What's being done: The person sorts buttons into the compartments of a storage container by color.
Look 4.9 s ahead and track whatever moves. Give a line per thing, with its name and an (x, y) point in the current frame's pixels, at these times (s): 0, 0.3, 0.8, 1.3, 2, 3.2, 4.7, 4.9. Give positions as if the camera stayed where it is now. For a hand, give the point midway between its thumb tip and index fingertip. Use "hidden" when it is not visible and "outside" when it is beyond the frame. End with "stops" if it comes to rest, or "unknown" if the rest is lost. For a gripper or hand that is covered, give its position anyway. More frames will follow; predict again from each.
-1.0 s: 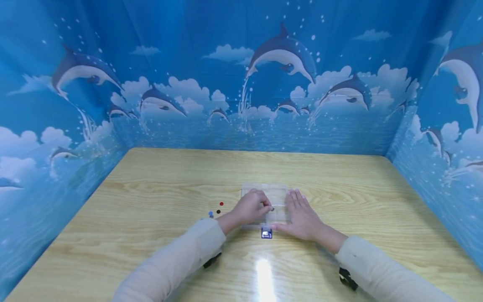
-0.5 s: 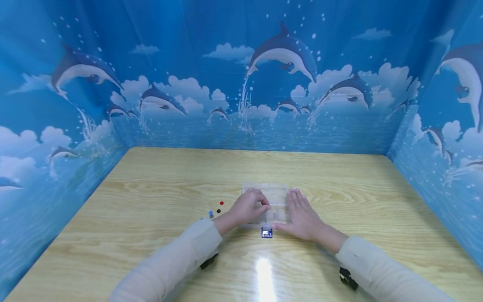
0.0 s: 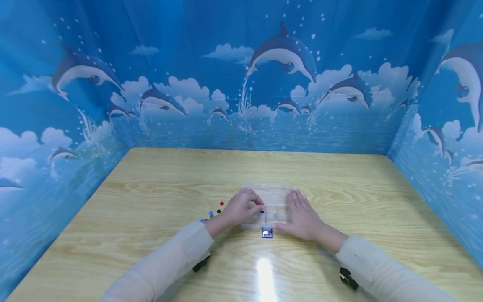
left hand: (263, 208) (259, 207) (252, 207) (241, 205) (226, 201) (213, 215) stops

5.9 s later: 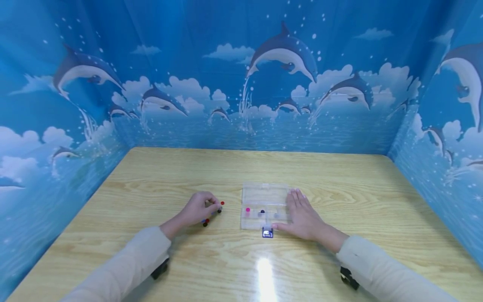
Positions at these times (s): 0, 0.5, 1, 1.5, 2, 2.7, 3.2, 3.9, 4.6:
small gray button: (220, 208) (225, 207) (232, 205) (237, 205) (245, 205) (253, 204) (262, 205) (273, 207) (272, 209)
left hand: (219, 208) (224, 206) (231, 204) (236, 204) (244, 204) (252, 203) (262, 205) (273, 207) (273, 209)

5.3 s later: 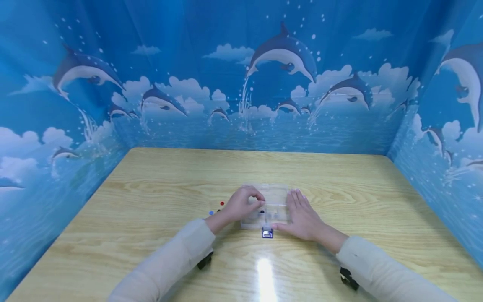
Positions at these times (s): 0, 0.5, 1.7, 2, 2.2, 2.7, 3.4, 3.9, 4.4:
left hand: (264, 203) (258, 202) (239, 199) (234, 198) (232, 199) (225, 204) (221, 210) stops

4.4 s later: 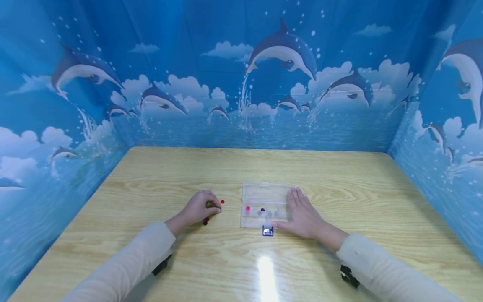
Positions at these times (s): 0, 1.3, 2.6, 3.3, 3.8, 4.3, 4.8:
small black button: (220, 209) (224, 206) (237, 205) (244, 210) (249, 213) (253, 216) (252, 222)
left hand: (220, 211) (222, 205) (234, 205) (241, 209) (248, 212) stops

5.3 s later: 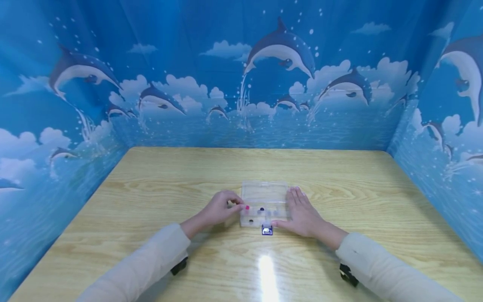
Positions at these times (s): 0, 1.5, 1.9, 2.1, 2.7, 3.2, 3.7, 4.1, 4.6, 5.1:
left hand: (244, 207) (224, 213) (219, 215) (217, 216) (212, 217) (208, 220) (205, 223) stops

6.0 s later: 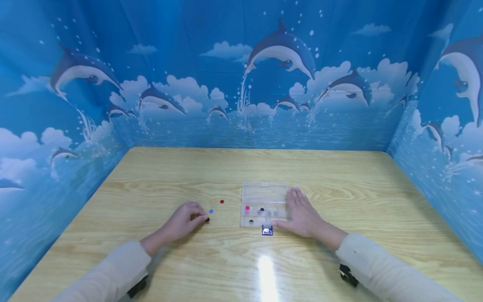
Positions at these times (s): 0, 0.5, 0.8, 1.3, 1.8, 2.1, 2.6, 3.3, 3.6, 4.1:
small black button: (208, 221) (214, 218) (219, 217) (226, 216) (236, 213) (240, 214) (247, 215) (256, 217) stops
left hand: (207, 219) (213, 218) (219, 216) (226, 214) (235, 212) (239, 213) (246, 214) (255, 216) stops

